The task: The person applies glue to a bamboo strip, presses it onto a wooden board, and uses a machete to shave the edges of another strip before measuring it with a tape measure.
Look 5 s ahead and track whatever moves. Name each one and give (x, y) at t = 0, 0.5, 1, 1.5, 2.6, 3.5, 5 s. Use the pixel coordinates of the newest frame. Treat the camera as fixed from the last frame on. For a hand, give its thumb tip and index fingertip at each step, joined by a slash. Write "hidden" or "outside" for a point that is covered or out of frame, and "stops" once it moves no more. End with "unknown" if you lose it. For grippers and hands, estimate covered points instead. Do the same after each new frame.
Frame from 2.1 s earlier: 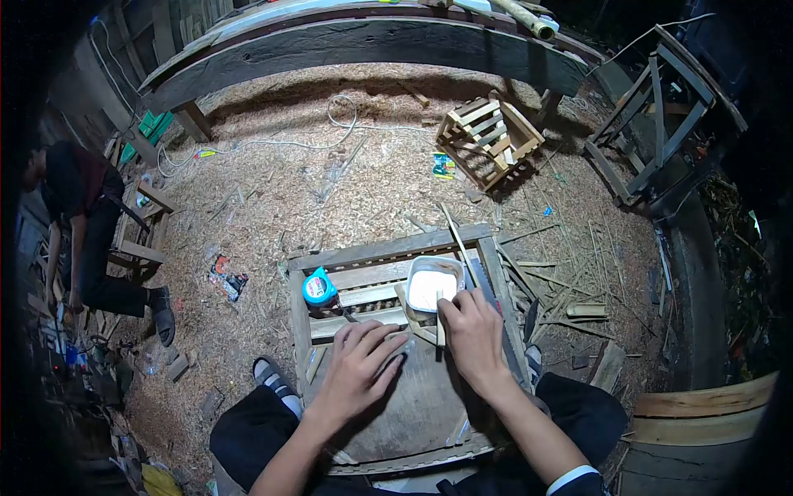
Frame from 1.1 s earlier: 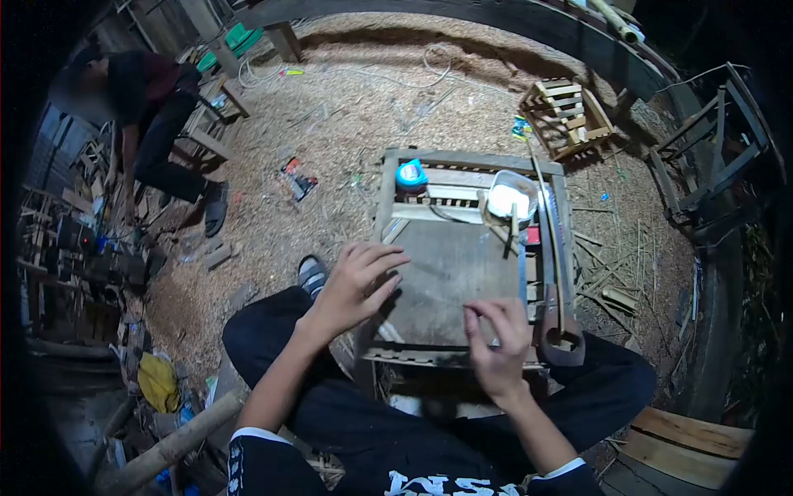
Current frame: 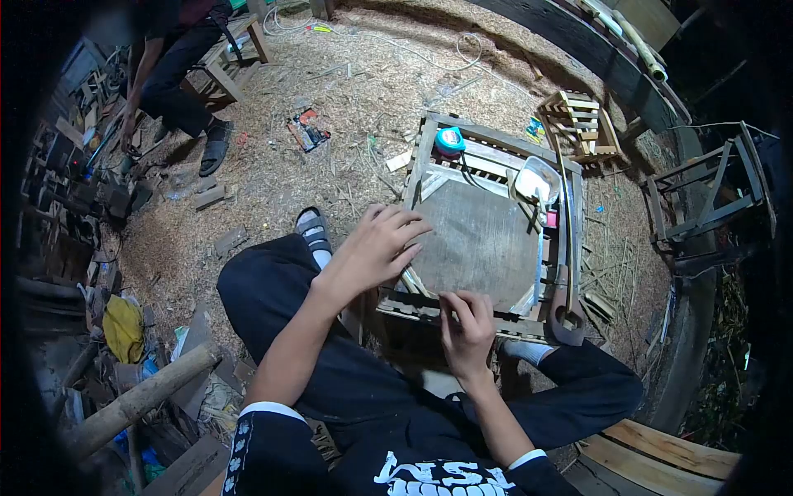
thin bamboo sliver: (425, 289) (425, 288) (426, 289) (425, 289) (425, 292) (431, 299) (569, 196)
left hand: (417, 247)/(428, 225) (418, 250)/(429, 228) (420, 251)/(429, 228) (419, 251)/(430, 230) (419, 253)/(429, 230) (418, 255)/(428, 232) (493, 225)/(510, 205)
right hand: (445, 303)/(447, 291) (443, 302)/(446, 289) (444, 303)/(448, 290) (445, 304)/(448, 292) (444, 309)/(449, 298) (445, 313)/(448, 305) (578, 219)/(575, 205)

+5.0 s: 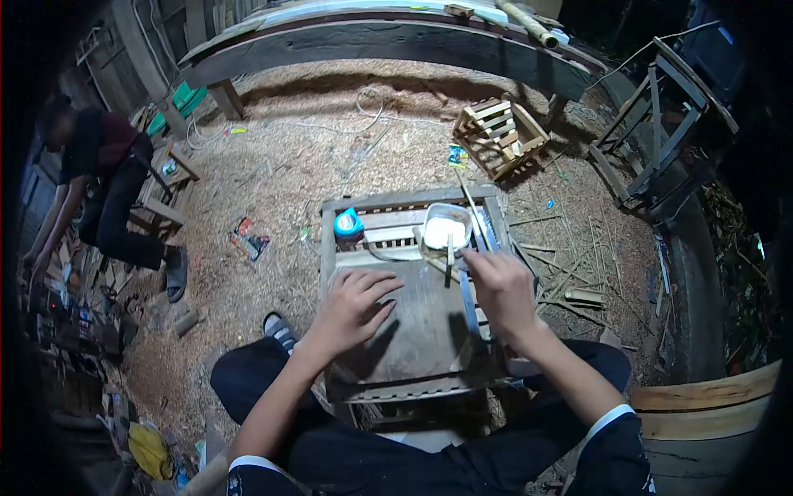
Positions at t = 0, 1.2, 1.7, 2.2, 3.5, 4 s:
thin bamboo sliver: (456, 246) (461, 241) (391, 331) (363, 381) (362, 384) (369, 393)
left hand: (390, 305)/(399, 281) (403, 295)/(417, 270) (357, 321)/(364, 299) (323, 345)/(324, 324) (331, 350)/(334, 331) (332, 351)/(334, 332)
right hand: (476, 264)/(467, 251) (470, 250)/(470, 241) (422, 338)/(417, 329) (392, 387)/(382, 379) (394, 394)/(378, 385) (401, 402)/(387, 395)

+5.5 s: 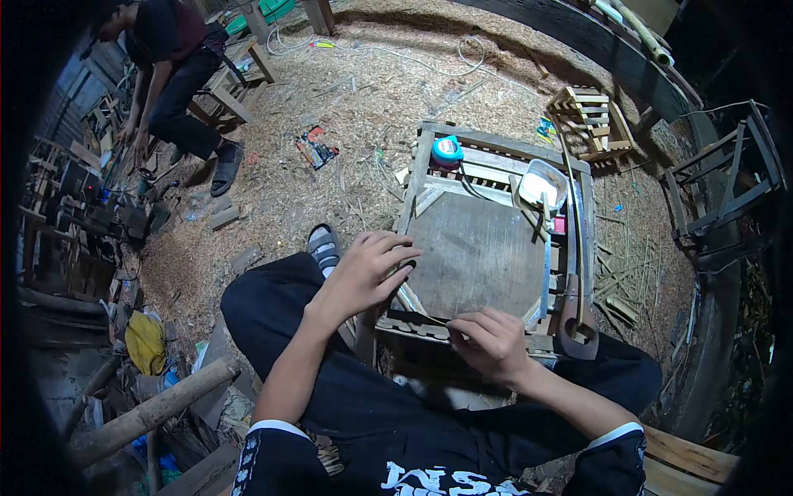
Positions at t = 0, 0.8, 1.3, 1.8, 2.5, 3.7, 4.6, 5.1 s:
thin bamboo sliver: (435, 320) (437, 319) (434, 312) (435, 315) (431, 314) (420, 305) stops
right hand: (456, 332)/(456, 321) (456, 333)/(453, 318) (456, 321)/(452, 307) (454, 320)/(452, 309) (449, 317)/(447, 305) (433, 304)/(433, 291) stops

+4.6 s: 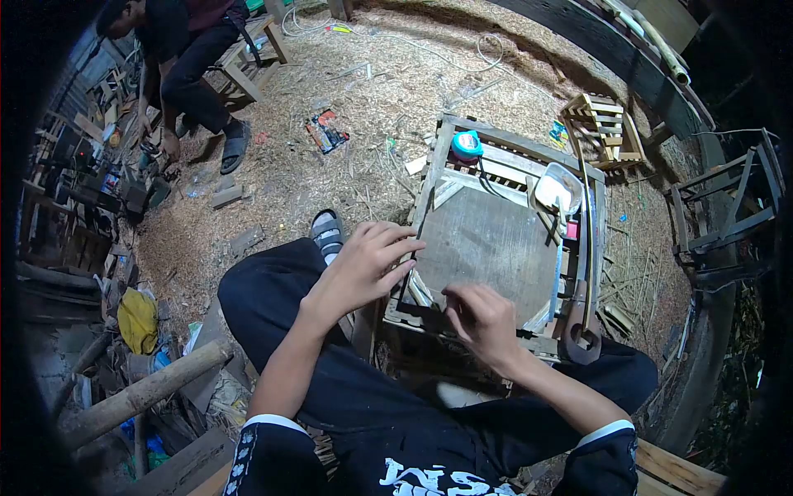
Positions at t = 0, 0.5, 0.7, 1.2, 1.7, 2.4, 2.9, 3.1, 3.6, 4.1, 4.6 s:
thin bamboo sliver: (435, 303) (435, 301) (435, 298) (436, 295) (434, 293) (450, 315) (433, 295) (438, 304) (466, 312) (514, 284) (580, 228)
right hand: (449, 302)/(450, 289) (449, 306)/(450, 293) (447, 302)/(450, 289) (450, 302)/(453, 289) (449, 299)/(448, 286) (466, 325)/(466, 314) (448, 303)/(446, 288) (453, 315)/(454, 301) (479, 325)/(479, 308) (521, 307)/(526, 285) (572, 261)/(577, 239)

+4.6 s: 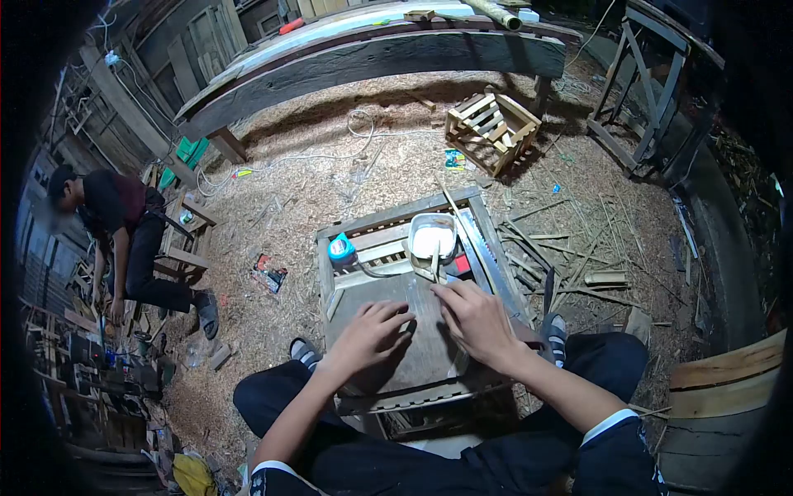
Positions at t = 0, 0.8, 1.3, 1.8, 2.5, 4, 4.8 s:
thin bamboo sliver: (435, 273) (436, 245) (444, 234) hidden hidden hidden hidden
left hand: (404, 336)/(413, 313) (401, 316)/(391, 281) (403, 322)/(401, 291) (369, 306)/(370, 276) (363, 317)/(366, 280) (330, 339)/(333, 319) (386, 352)/(391, 330)
right hand: (444, 304)/(436, 284) (447, 262)/(442, 246) (450, 257)/(446, 237) (397, 352)/(395, 339) (388, 326)/(383, 296) (362, 325)/(356, 292) (441, 303)/(428, 290)

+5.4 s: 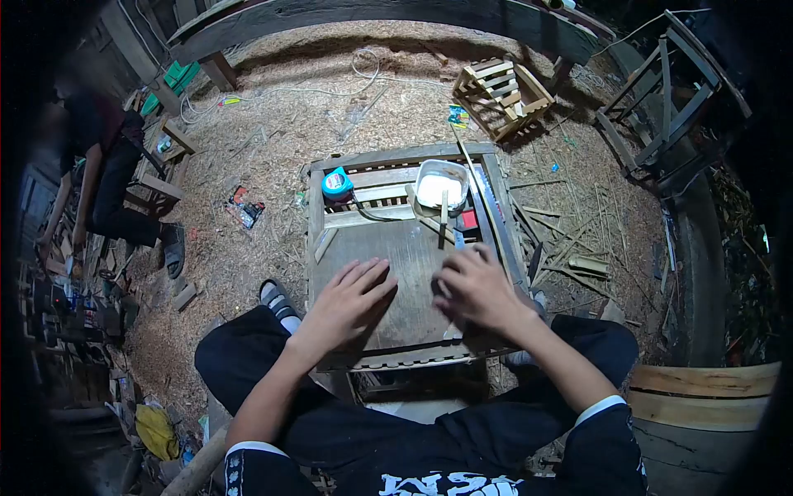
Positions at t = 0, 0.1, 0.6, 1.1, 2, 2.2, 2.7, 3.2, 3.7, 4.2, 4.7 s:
left hand: (376, 305)/(393, 277) (368, 303)/(386, 275) (321, 310)/(331, 284) (320, 327)/(328, 309) (377, 321)/(392, 299) (391, 324)/(410, 301) (393, 329)/(411, 308) (390, 327)/(410, 302) (393, 293)/(402, 269) (370, 286)/(370, 265) (350, 283)/(346, 258)
right hand: (442, 294)/(440, 276) (450, 282)/(449, 265) (420, 329)/(396, 310) (390, 350)/(359, 329) (464, 305)/(454, 289) (474, 324)/(457, 307) (476, 336)/(459, 319) (461, 327)/(452, 304) (436, 277)/(434, 244) (432, 276)/(433, 245) (419, 280)/(417, 251)

